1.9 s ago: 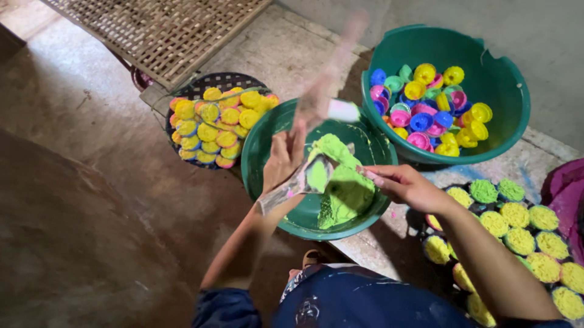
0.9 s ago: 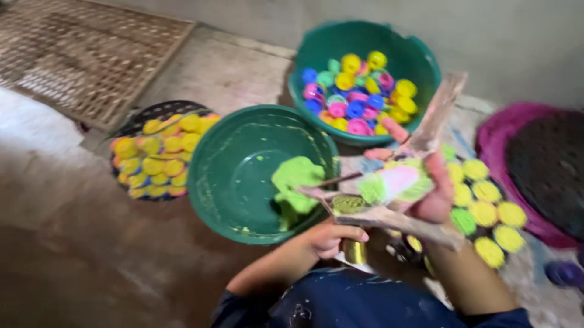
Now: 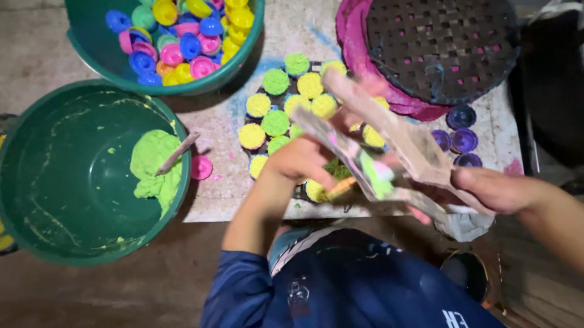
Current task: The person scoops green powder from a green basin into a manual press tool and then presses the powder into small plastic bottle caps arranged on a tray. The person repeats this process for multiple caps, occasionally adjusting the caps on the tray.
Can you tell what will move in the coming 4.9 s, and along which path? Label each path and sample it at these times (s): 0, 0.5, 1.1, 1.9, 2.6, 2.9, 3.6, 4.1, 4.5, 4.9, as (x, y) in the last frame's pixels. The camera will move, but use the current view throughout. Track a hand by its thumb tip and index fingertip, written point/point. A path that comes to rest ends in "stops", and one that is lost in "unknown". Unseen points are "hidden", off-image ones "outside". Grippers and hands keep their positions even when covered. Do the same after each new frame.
wooden hand press with brass cylinder: (401, 169) (388, 159) (397, 156) (418, 36) (406, 36) stops
yellow plastic cap: hidden hidden hidden hidden hidden (224, 13) (230, 16) (276, 66) (273, 63) (274, 61)
blue plastic cap: hidden hidden hidden hidden hidden hidden hidden (153, 37) (172, 85) (208, 69)
pink plastic cap: hidden hidden hidden hidden hidden hidden hidden (166, 22) (194, 58) (235, 48)
left hand: (337, 190)/(371, 109) (300, 96)/(322, 108) (336, 125)/(356, 136) (284, 199)/(275, 179) (113, 102)/(104, 77) (167, 61)/(152, 17) (170, 52)/(172, 47) (164, 50)/(160, 31) (186, 90)/(179, 63) (233, 82)/(228, 58)
right hand: (456, 171)/(406, 185) (425, 173)/(418, 195) (442, 172)/(418, 180) (414, 66)/(450, 43) (213, 35)/(211, 13) (205, 56)/(203, 21) (195, 25)/(202, 7) (265, 81)/(260, 47) (247, 112)/(238, 73) (261, 92)/(258, 76)

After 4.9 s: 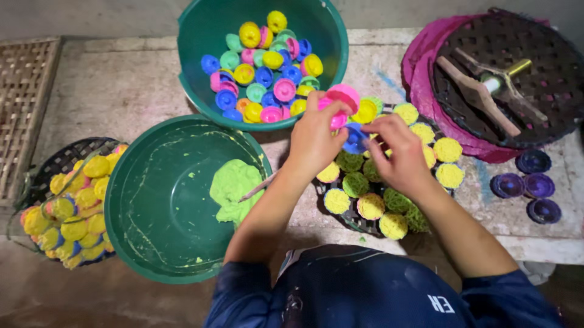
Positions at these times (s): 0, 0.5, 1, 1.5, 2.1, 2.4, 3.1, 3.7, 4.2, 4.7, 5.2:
blue plastic cap: (355, 138) (268, 136) (268, 136) (268, 136) (268, 136) (275, 142) (400, 106) (393, 112) stops
pink plastic cap: hidden hidden (335, 175) (341, 163) (332, 164) stops
pink plastic cap: (340, 100) (348, 153) hidden hidden (381, 131) (385, 136) (378, 138) stops
blue plastic cap: hidden hidden hidden hidden hidden hidden hidden hidden hidden (372, 131) (341, 172)
left hand: (345, 135)/(345, 115) (343, 179)/(347, 166) (331, 186)/(330, 151) (331, 168)/(322, 143) (290, 153)/(286, 135) (283, 150)/(281, 138) (347, 84)/(338, 55) (294, 90)/(293, 56) (300, 73)/(296, 51) (363, 156)/(384, 108) (333, 180)/(342, 152)
right hand: (370, 146)/(370, 132) (358, 149)/(355, 136) (343, 163)/(334, 156) (370, 152)/(371, 142) (385, 127)/(391, 117) (389, 123)/(392, 113) (410, 100)/(411, 95) (419, 121)/(424, 108) (424, 128)/(428, 115) (373, 137)/(379, 115) (356, 198)/(363, 188)

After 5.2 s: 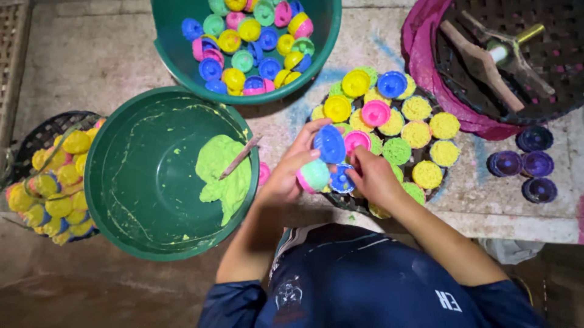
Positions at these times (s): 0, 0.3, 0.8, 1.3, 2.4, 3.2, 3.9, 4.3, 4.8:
blue plastic cap: (329, 144) (349, 162) (373, 194) (366, 188) stops
pink plastic cap: (304, 182) (317, 191) (325, 166) (377, 167) (381, 129) stops
mint green plastic cap: (315, 173) (330, 186) (332, 157) hidden (362, 151) (361, 159) stops
blue plastic cap: hidden hidden hidden hidden hidden hidden (401, 74) (398, 100) (393, 102)
blue plastic cap: hidden hidden hidden hidden hidden hidden (386, 38) (392, 60) (427, 101)
pink plastic cap: hidden hidden hidden hidden hidden hidden (355, 73) (372, 93) (380, 100)
left hand: (318, 152)/(328, 122) (334, 165)/(349, 137) (309, 132)/(333, 134) (358, 159)/(353, 132) (237, 55)/(232, 33) (276, 86)/(281, 67) (374, 69)/(381, 56) (387, 95)/(394, 79) (387, 93)/(396, 77)
right hand: (344, 171)/(352, 160) (368, 167)/(358, 142) (380, 185)/(386, 169) (383, 160)/(384, 154) (360, 156)/(363, 142) (381, 136)/(384, 126) (411, 88)/(419, 71) (412, 114)/(403, 102) (434, 118)/(432, 108)

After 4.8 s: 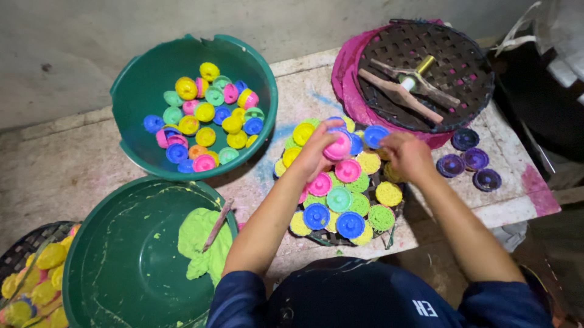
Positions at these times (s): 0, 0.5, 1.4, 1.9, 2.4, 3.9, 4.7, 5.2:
blue plastic cap: hidden (378, 150) (378, 175) (370, 171) (375, 174) stops
pink plastic cap: (337, 145) (387, 152) (402, 156) (397, 155) stops
blue plastic cap: hidden hidden hidden hidden hidden (406, 174) (371, 197) (371, 197)
pink plastic cap: hidden hidden hidden hidden hidden (355, 160) (371, 219) (369, 225)
yellow plastic cap: hidden hidden hidden hidden hidden hidden (372, 203) (376, 216)
bunch of mint and yellow caps: hidden hidden hidden hidden hidden (324, 179) (334, 222) (290, 176)
left hand: (339, 139)/(343, 124) (381, 169)/(379, 136) (384, 194)/(390, 164) (339, 143)/(332, 128) (230, 117)/(226, 106) (313, 175)/(339, 161) (328, 221)/(351, 210) (305, 185)/(300, 166)
right hand: (386, 148)/(381, 141) (378, 163)/(388, 146) (408, 150)/(412, 146) (374, 179)/(374, 165) (373, 170)/(373, 156) (396, 185)/(411, 166) (388, 216)/(378, 208) (386, 238)/(385, 226)

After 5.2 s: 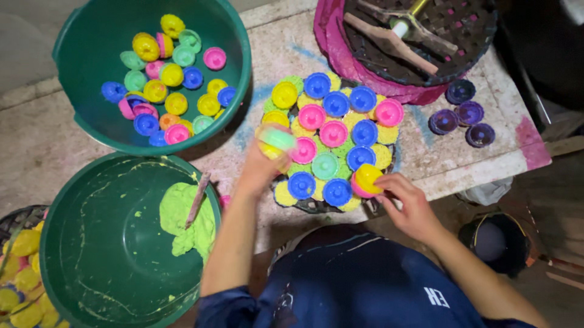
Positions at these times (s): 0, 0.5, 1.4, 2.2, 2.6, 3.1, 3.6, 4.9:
wooden hand press with brass cylinder: (399, 32) (399, 32) (399, 32) (397, 30) (386, 65) (342, 140) (338, 137) (341, 118)
bunch of mint and yellow caps: (276, 142) (172, 106) hidden hidden hidden hidden hidden hidden
left hand: (292, 152)/(286, 131) (196, 105)/(150, 97) (203, 95)/(175, 78) (278, 205)/(267, 191) (266, 138)/(277, 101) (238, 115)/(261, 112) (248, 108)/(264, 113) (256, 87)/(270, 89)
right hand: (380, 199)/(378, 187) (383, 192)/(381, 183) (372, 142)/(369, 131) (415, 63)/(437, 32) (432, 102)/(402, 101) (386, 134)/(393, 164) (370, 147)/(378, 157) (376, 125)/(392, 144)

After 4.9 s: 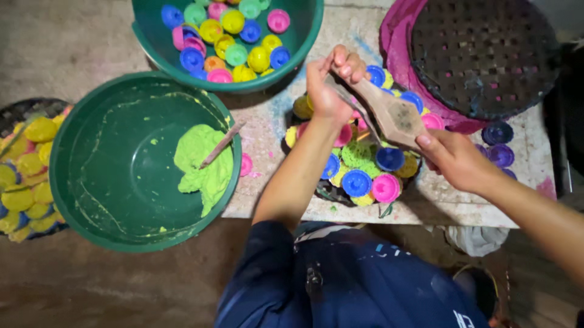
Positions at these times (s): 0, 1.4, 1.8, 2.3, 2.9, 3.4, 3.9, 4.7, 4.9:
wooden hand press with brass cylinder: (394, 118) (355, 108) (351, 110) (372, 101) (432, 91) (489, 115) (516, 125) (519, 130) (511, 129)
left hand: (326, 60)/(338, 66) (288, 68)/(300, 81) (288, 66)/(298, 82) (321, 90)/(313, 76) (328, 138)/(332, 129) (345, 159)/(354, 142) (359, 127)/(355, 123) (331, 139)/(333, 131) (331, 148)/(333, 138)
right hand: (425, 137)/(430, 161) (379, 113)/(386, 124) (378, 115)/(385, 129) (398, 110)/(402, 121) (455, 120)/(428, 138) (500, 156)/(457, 159) (517, 166)/(477, 157) (518, 171)/(478, 166) (509, 172)/(472, 165)

